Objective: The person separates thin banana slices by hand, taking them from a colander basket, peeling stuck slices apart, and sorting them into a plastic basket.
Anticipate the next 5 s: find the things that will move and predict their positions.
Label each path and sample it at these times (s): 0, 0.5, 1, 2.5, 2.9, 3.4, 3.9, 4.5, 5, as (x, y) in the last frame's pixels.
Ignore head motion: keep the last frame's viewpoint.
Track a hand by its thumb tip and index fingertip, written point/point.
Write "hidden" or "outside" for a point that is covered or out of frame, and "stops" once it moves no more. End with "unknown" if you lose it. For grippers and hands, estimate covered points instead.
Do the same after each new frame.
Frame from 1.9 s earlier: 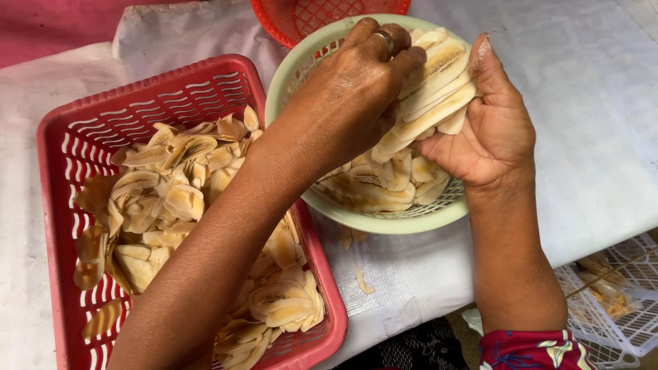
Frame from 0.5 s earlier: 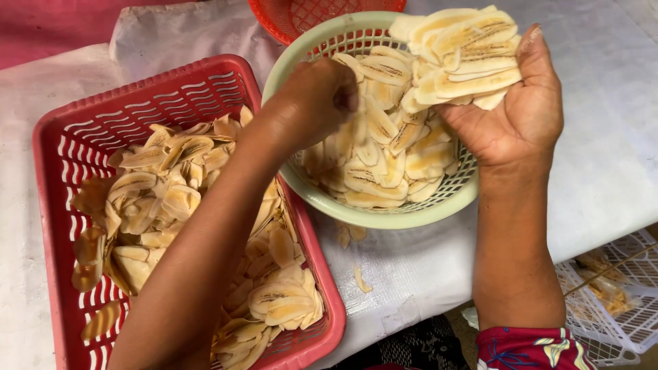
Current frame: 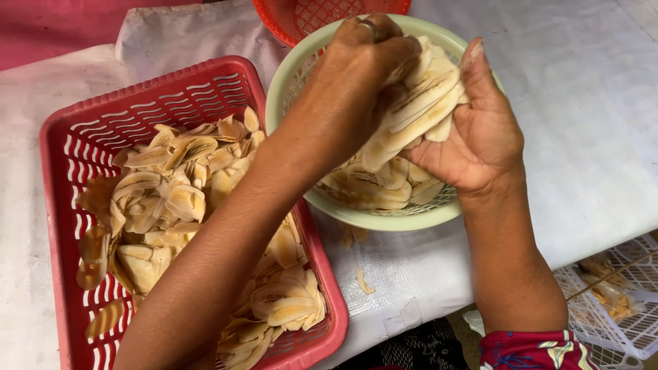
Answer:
stack of thin banana slices: (422, 101) (410, 118) (466, 57) (412, 127) (417, 115) (425, 99) (454, 76) (447, 73) (448, 72)
left hand: (400, 86)/(416, 52) (391, 71)/(406, 51) (380, 29)/(377, 26) (419, 88)/(431, 68) (425, 55)/(423, 41) (383, 17)/outside (415, 67)/(431, 41) (395, 98)/(402, 64) (389, 86)/(400, 79)
right hand: (483, 43)/(399, 47) (465, 48)/(381, 57) (564, 23)/(488, 1) (467, 52)/(389, 60) (479, 44)/(393, 55) (429, 83)/(407, 56) (440, 80)/(427, 63) (438, 94)/(433, 68) (430, 92)/(437, 53)

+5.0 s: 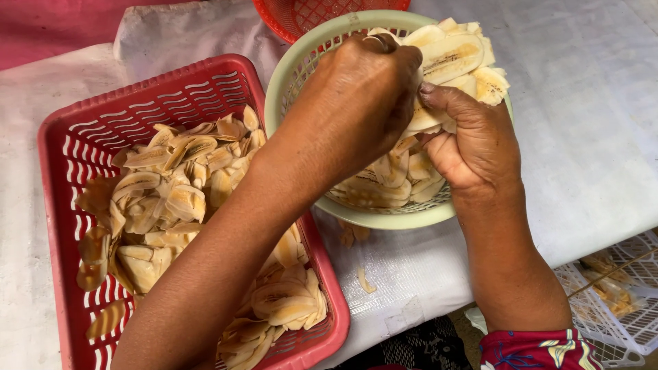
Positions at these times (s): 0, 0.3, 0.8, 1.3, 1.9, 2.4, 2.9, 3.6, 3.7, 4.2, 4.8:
stack of thin banana slices: (448, 70) (447, 63) (446, 69) (454, 68) (477, 52) (454, 67) (447, 73) (466, 60) (464, 61) (420, 98) (425, 103)
left hand: (389, 84)/(400, 77) (379, 103)/(393, 87) (377, 82)/(395, 65) (353, 5)/(361, 1) (326, 115)/(329, 114) (307, 70)/(317, 86) (391, 92)/(418, 77) (320, 80)/(335, 72) (307, 63)/(331, 50) (395, 99)/(402, 48) (404, 86)/(408, 70)
right hand: (430, 90)/(437, 50) (433, 91)/(432, 64) (434, 84)/(430, 54) (443, 83)/(440, 52) (486, 61)/(483, 32) (457, 73)/(455, 39) (445, 77)/(435, 50) (491, 54)/(479, 29) (486, 53)/(473, 27) (466, 49)/(408, 47) (477, 51)/(413, 44)

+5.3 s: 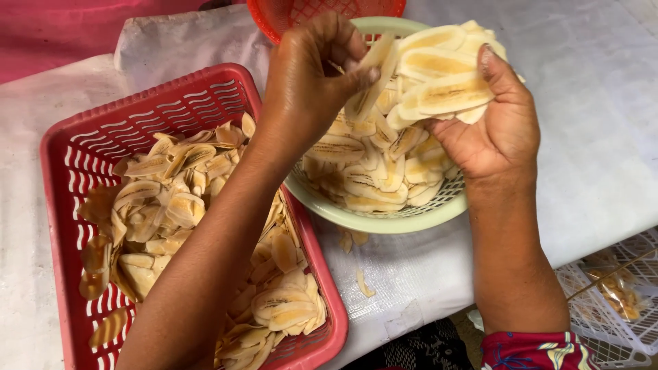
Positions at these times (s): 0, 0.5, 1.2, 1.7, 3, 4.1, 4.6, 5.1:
stack of thin banana slices: (444, 74) (453, 65) (439, 69) (420, 61) (432, 73) (472, 50) (447, 61) (430, 74)
left hand: (377, 68)/(363, 60) (351, 66)/(354, 69) (406, 110)/(423, 87) (413, 107)/(420, 88) (408, 82)/(417, 70) (384, 132)/(391, 132) (346, 69)/(367, 59) (394, 70)/(411, 59)
right hand: (488, 51)/(457, 35) (503, 42)/(470, 24) (499, 33)/(415, 33) (498, 36)/(411, 37) (438, 67)/(398, 52) (513, 45)/(481, 9) (474, 59)/(444, 22) (441, 78)/(410, 52)

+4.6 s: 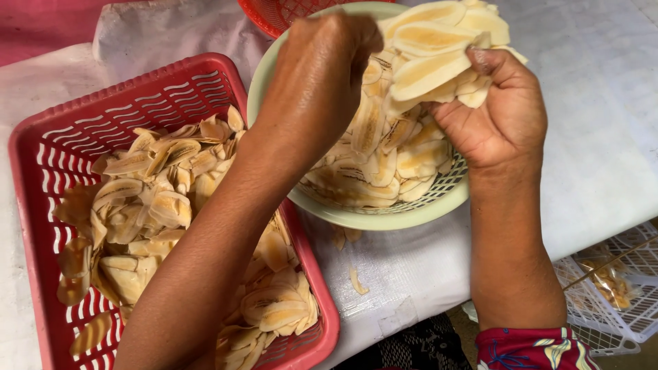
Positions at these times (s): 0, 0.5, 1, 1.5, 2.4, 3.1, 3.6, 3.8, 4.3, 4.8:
stack of thin banana slices: (448, 53) (431, 68) (434, 65) (427, 71) (483, 47) (449, 54) (441, 59) (434, 65) (436, 72) (444, 68)
left hand: (344, 60)/(366, 51) (395, 63)/(412, 51) (390, 122)/(416, 72) (390, 42)/(401, 36) (338, 44)/(352, 43) (422, 21)/(425, 1) (402, 56)/(415, 8) (395, 79)/(397, 27) (413, 67)/(410, 74) (424, 52)/(430, 45)
right hand: (477, 52)/(446, 13) (443, 71)/(411, 43) (457, 61)/(421, 34) (461, 60)/(417, 34) (557, 16)/(501, 5) (517, 22)/(457, 7) (498, 33)/(441, 8) (493, 30)/(433, 14) (464, 43)/(424, 27) (488, 38)/(437, 21)

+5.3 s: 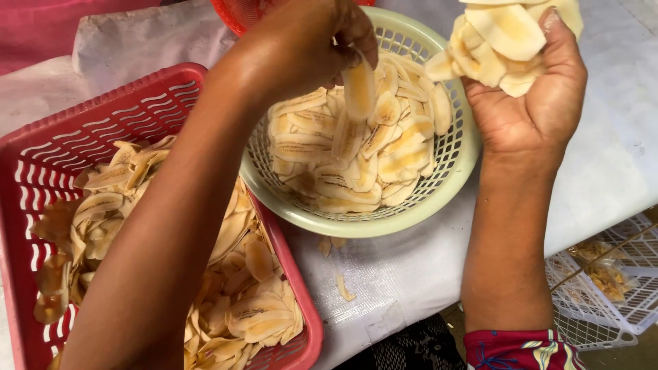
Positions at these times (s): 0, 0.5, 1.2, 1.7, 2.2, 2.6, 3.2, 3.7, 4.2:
stack of thin banana slices: (506, 39) (464, 49) (418, 76) (494, 41) (502, 41) (497, 45) (494, 47) (404, 73) (380, 104)
left hand: (353, 56)/(366, 54) (359, 11)/(369, 13) (414, 23)/(418, 3) (413, 61)/(407, 56) (411, 56)/(407, 50) (422, 46)/(415, 44) (396, 52)/(404, 50) (354, 47)/(368, 23) (341, 135)/(355, 101)
right hand: (546, 16)/outside (506, 27)/(473, 3) (440, 47)/(407, 41) (549, 16)/outside (555, 13)/outside (551, 17)/outside (544, 19)/outside (460, 33)/(417, 32) (402, 67)/(356, 62)

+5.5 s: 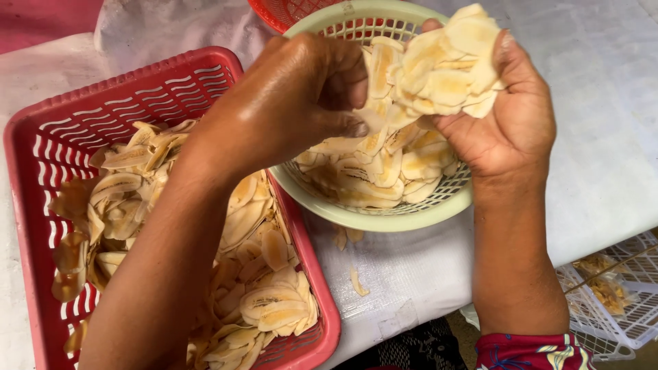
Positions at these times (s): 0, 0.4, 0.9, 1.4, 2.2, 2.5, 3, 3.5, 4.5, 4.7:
stack of thin banana slices: (448, 68) (446, 66) (428, 75) (459, 62) (421, 81) (411, 100) (411, 109) (414, 93) (493, 50) (493, 51)
left hand: (360, 121)/(349, 106) (303, 94)/(316, 89) (390, 124)/(418, 97) (370, 149)/(396, 120) (373, 74)/(375, 54) (390, 89)/(399, 41) (390, 79)/(410, 58) (398, 59)/(392, 47) (338, 91)/(352, 80) (355, 94)/(385, 86)
right hand: (508, 31)/(453, 14) (504, 31)/(453, 16) (469, 49)/(413, 41) (529, 23)/(470, 13) (474, 35)/(405, 28) (472, 39)/(389, 38) (458, 44)/(384, 42) (482, 38)/(413, 39) (578, 19)/outside (578, 16)/outside

